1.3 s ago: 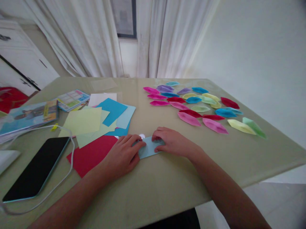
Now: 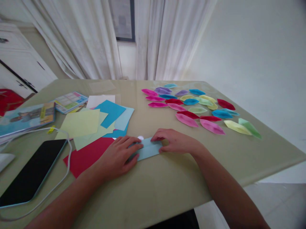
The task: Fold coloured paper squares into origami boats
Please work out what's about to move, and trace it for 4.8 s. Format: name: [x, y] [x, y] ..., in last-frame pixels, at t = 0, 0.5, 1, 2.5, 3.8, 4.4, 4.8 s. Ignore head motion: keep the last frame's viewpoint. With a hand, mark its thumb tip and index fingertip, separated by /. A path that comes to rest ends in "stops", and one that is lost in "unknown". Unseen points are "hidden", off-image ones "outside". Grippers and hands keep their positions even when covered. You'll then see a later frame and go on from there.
light blue origami paper: [148, 149] [144, 145] [143, 143] stops
left hand: [137, 154]/[144, 147] [138, 155]/[145, 156] [137, 163]/[148, 155] [135, 163]/[145, 167] [135, 163]/[146, 165] [137, 164]/[147, 165] [137, 165]/[147, 165]
right hand: [160, 151]/[152, 144] [149, 151]/[148, 148] [149, 158]/[146, 148] [146, 156]/[149, 153] [147, 157]/[149, 153] [148, 156]/[148, 152] [153, 152]/[154, 146]

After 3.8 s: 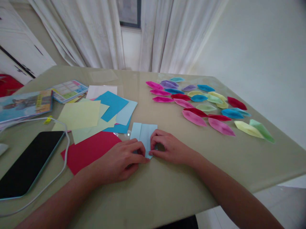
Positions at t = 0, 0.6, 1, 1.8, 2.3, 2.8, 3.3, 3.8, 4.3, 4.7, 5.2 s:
left hand: [137, 161]/[149, 164] [139, 162]/[150, 164] [139, 163]/[149, 164] [137, 160]/[146, 165] [138, 147]/[144, 148] [143, 153]/[143, 153] [143, 148]/[142, 150] [142, 150]/[141, 151] stops
right hand: [149, 155]/[152, 151] [151, 154]/[151, 151] [157, 150]/[157, 143] [165, 140]/[157, 138] [155, 152]/[153, 151] [152, 153]/[151, 152] [154, 156]/[152, 156] [154, 164]/[152, 160] [154, 166]/[149, 157] [155, 169]/[148, 159] [156, 169]/[150, 162]

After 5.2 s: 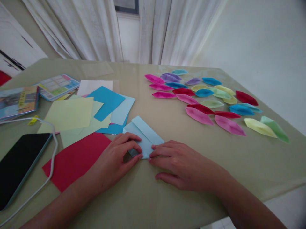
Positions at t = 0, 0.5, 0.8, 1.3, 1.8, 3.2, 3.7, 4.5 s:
left hand: [139, 154]/[140, 154] [140, 154]/[142, 150] [140, 154]/[142, 146] [141, 153]/[142, 146] [141, 154]/[142, 147] stops
right hand: [156, 177]/[149, 168] [157, 181]/[148, 166] [158, 179]/[148, 163] [157, 180]/[148, 163] [157, 179]/[146, 162] [154, 178]/[147, 164] [154, 175]/[156, 166] [152, 167]/[149, 154]

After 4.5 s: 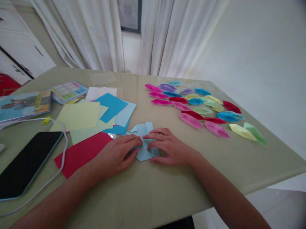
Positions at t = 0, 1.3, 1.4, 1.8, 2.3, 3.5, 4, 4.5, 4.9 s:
left hand: [137, 149]/[143, 147] [136, 158]/[153, 162] [137, 158]/[152, 162] [136, 159]/[152, 163] [137, 160]/[152, 163] [135, 159]/[154, 159] stops
right hand: [150, 162]/[148, 151] [155, 155]/[155, 154] [155, 154]/[156, 154] [153, 151]/[156, 149] [153, 151]/[156, 150] [154, 151]/[156, 149] [155, 152]/[156, 149] stops

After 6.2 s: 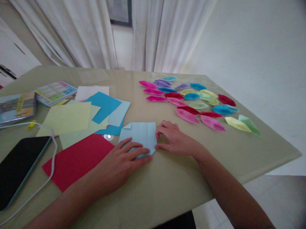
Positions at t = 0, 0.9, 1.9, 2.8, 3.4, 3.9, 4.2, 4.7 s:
light blue origami paper: [139, 139] [141, 133] [142, 135] stops
left hand: [133, 161]/[153, 158] [132, 152]/[141, 145] [138, 150]/[140, 151] [138, 155]/[142, 153] [139, 156]/[142, 154] [138, 159]/[143, 155] [135, 154]/[133, 154] [129, 144]/[127, 147]
right hand: [155, 148]/[158, 140] [157, 143]/[154, 143] [147, 154]/[148, 154] [151, 161]/[148, 160] [149, 163]/[146, 158] [149, 162]/[148, 159] stops

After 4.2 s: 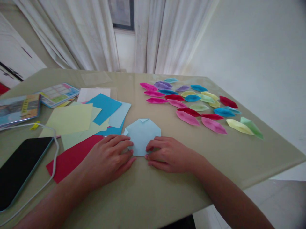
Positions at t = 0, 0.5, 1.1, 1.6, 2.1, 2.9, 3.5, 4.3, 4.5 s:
light blue origami paper: [142, 137] [141, 138] [140, 140] [141, 139] [140, 138] [141, 133] [143, 136] [139, 136] [135, 132]
left hand: [135, 156]/[133, 156] [128, 145]/[127, 148] [123, 141]/[128, 137] [126, 141]/[128, 137] [133, 150]/[129, 140] [130, 143]/[128, 141] [131, 139]/[126, 145] [130, 138]/[129, 130] [124, 130]/[125, 130]
right hand: [150, 163]/[149, 161] [149, 163]/[149, 162] [151, 159]/[151, 154] [153, 154]/[151, 154] [152, 151]/[152, 151] [151, 150]/[149, 145] [152, 129]/[154, 133] [147, 131]/[151, 131] [143, 127]/[147, 128]

